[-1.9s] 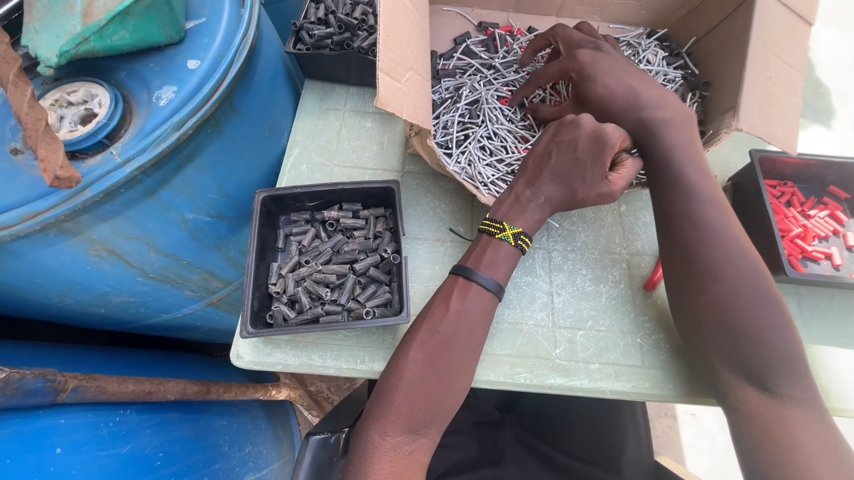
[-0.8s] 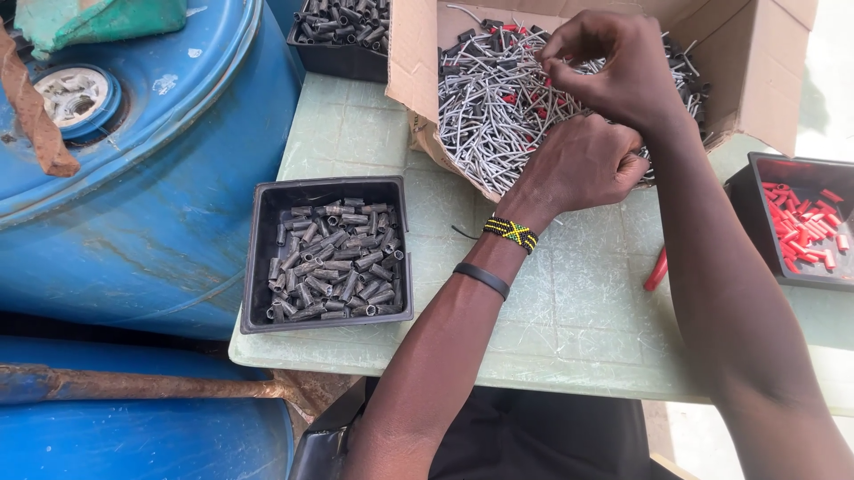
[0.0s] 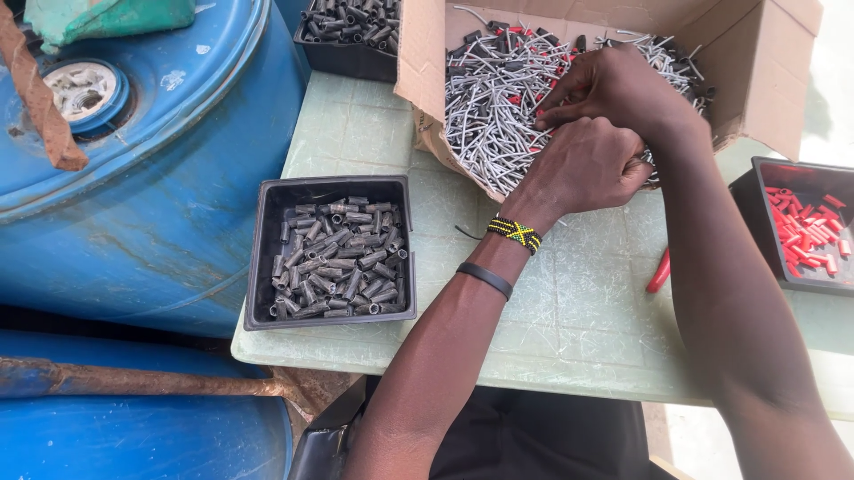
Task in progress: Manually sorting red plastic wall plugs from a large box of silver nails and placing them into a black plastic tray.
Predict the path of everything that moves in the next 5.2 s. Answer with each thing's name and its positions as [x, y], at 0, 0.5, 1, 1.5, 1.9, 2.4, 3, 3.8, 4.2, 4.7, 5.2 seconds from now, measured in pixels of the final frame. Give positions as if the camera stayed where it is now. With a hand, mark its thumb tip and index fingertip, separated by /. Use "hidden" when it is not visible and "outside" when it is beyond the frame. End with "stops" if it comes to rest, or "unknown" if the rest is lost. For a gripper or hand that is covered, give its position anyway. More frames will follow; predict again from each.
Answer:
left hand: [636, 160]/[609, 171] [635, 161]/[604, 172] [632, 169]/[597, 176] [626, 164]/[595, 173] [630, 165]/[598, 173] [629, 164]/[597, 171] [630, 163]/[597, 171] [635, 157]/[610, 169] [633, 163]/[611, 177] [638, 159]/[609, 171] [626, 154]/[623, 100]
right hand: [539, 125]/[542, 112] [561, 59]/[579, 84] [529, 113]/[519, 92] [533, 99]/[534, 83] [528, 105]/[521, 99] [539, 93]/[522, 92] [533, 102]/[533, 100] [537, 112]/[545, 113] [556, 136]/[539, 144] [559, 91]/[559, 97] [428, 141]/[421, 103]

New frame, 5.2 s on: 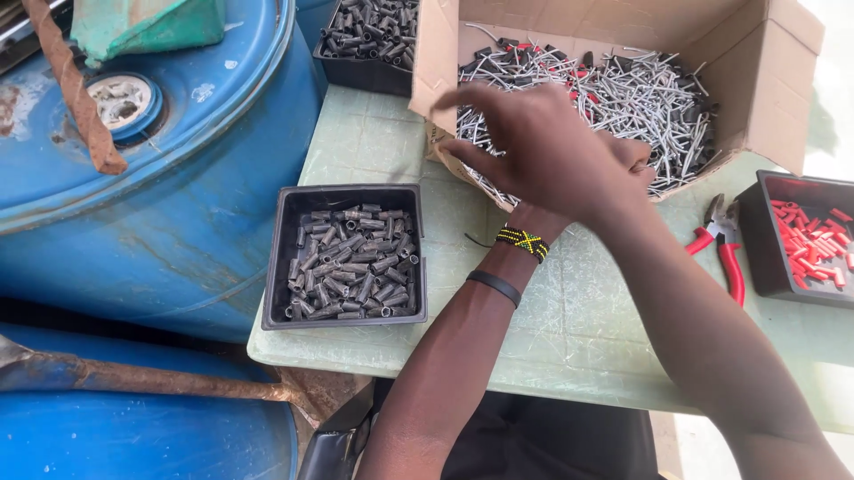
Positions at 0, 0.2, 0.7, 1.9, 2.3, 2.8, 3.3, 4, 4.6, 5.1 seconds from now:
left hand: [635, 163]/[633, 112] [613, 144]/[608, 138] [560, 76]/[584, 98] [598, 104]/[600, 99] [594, 100]/[591, 103] [594, 102]/[594, 106] [585, 105]/[597, 102] [572, 114]/[585, 116] [581, 104]/[579, 103] [582, 104]/[584, 107]
right hand: [445, 147]/[439, 111] [522, 138]/[530, 127] [591, 196]/[579, 196] [688, 113]/[675, 85] [813, 155]/[817, 108] outside [841, 105]/[806, 82] [599, 82]/[586, 48] [593, 64]/[571, 62] [581, 29]/[585, 37]

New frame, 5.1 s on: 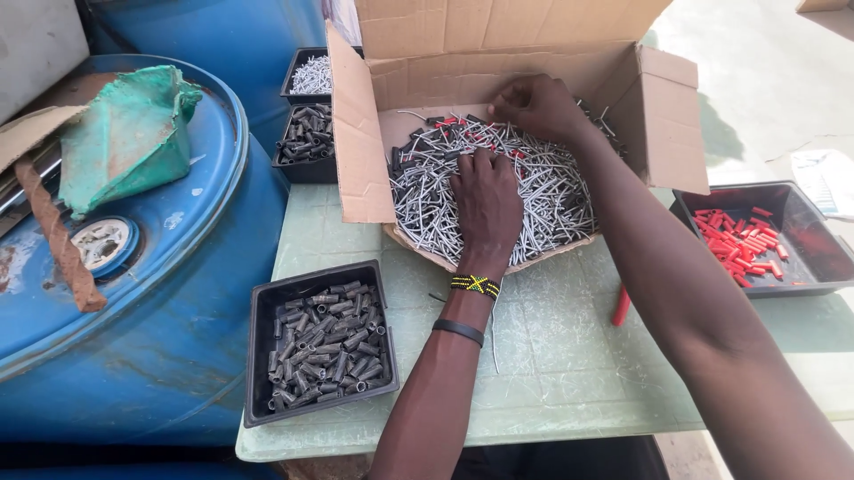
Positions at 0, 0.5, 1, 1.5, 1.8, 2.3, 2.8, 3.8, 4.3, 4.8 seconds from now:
red plastic wall plug: hidden hidden hidden hidden [504, 122] [497, 152] hidden hidden hidden hidden
left hand: [502, 169]/[505, 171] [503, 170]/[505, 173] [507, 171]/[507, 171] [508, 170]/[508, 173] [511, 170]/[508, 174] [500, 163]/[490, 132] [498, 164]/[501, 147] [510, 167]/[510, 157] [503, 172]/[507, 159] [510, 162]/[514, 148]
right hand: [490, 109]/[495, 113] [504, 122]/[480, 118] [501, 125]/[463, 125] [502, 128]/[491, 121] [496, 109]/[492, 96] [494, 158]/[488, 129] [518, 158]/[503, 137] [522, 152]/[520, 135] [373, 288]/[353, 233] [529, 174]/[525, 146]

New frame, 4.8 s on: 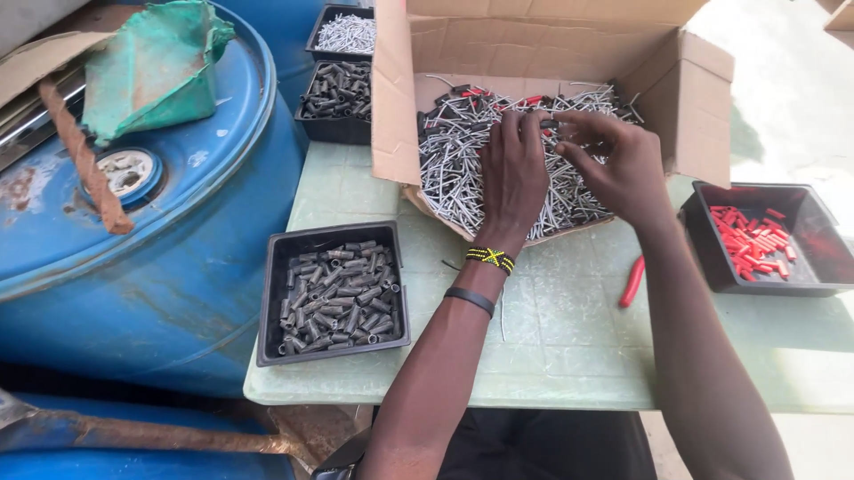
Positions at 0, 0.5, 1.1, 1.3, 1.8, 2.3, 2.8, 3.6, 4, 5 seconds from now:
red plastic wall plug: hidden hidden hidden hidden [565, 141] outside hidden hidden hidden hidden
black plastic sleeve: [548, 124] [647, 66] hidden hidden hidden hidden hidden hidden hidden hidden
left hand: [536, 135]/[543, 121] [519, 136]/[525, 138] [553, 157]/[535, 155] [539, 139]/[531, 147] [559, 140]/[573, 124] [555, 155]/[573, 148] [546, 165]/[568, 156] [548, 167]/[552, 173] [517, 139]/[537, 141] [489, 135]/[485, 137]
right hand: [557, 147]/[556, 118] [647, 84]/[632, 80] [513, 155]/[499, 147] [586, 118]/[575, 129] [570, 144]/[571, 140] outside [668, 129]/[662, 135] [475, 109]/[477, 87] [482, 108]/[487, 97] [513, 76]/[512, 78]

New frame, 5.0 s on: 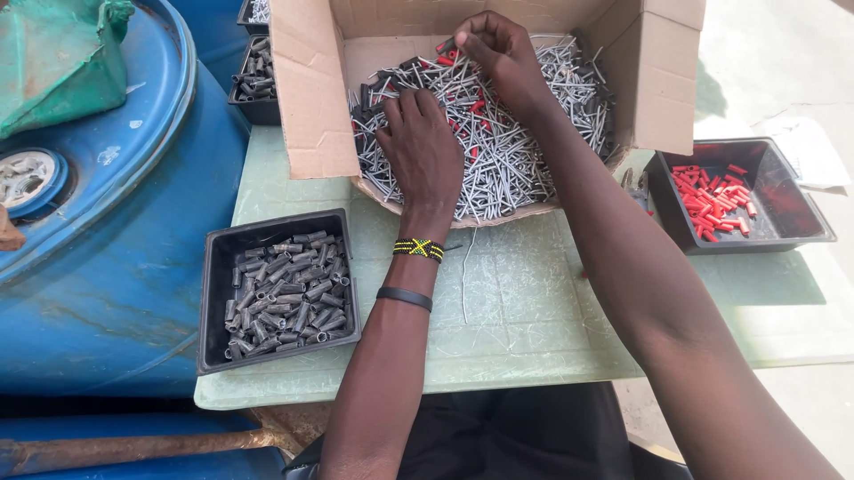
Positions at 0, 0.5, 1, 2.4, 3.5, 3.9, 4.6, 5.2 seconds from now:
left hand: [437, 105]/[433, 108] [434, 104]/[431, 106] [433, 108]/[435, 106] [430, 105]/[432, 87] [430, 108]/[430, 92] [431, 110]/[432, 96] [432, 114]/[433, 95] [431, 123]/[435, 99]
right hand: [456, 38]/[456, 41] [455, 53]/[453, 54] [453, 54]/[460, 64] [450, 51]/[445, 54] [440, 77]/[446, 60] [452, 70]/[460, 81] [446, 67]/[448, 70] [467, 103]/[475, 94]

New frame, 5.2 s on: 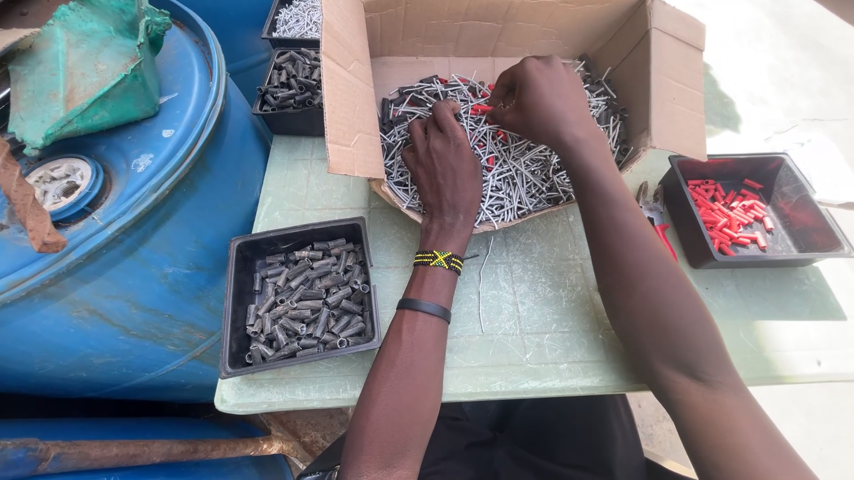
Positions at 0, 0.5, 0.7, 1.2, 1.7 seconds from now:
right hand: [488, 116]/[496, 107] [485, 116]/[480, 105] [476, 107]/[484, 109] [487, 117]/[471, 105] [479, 120]/[468, 104]

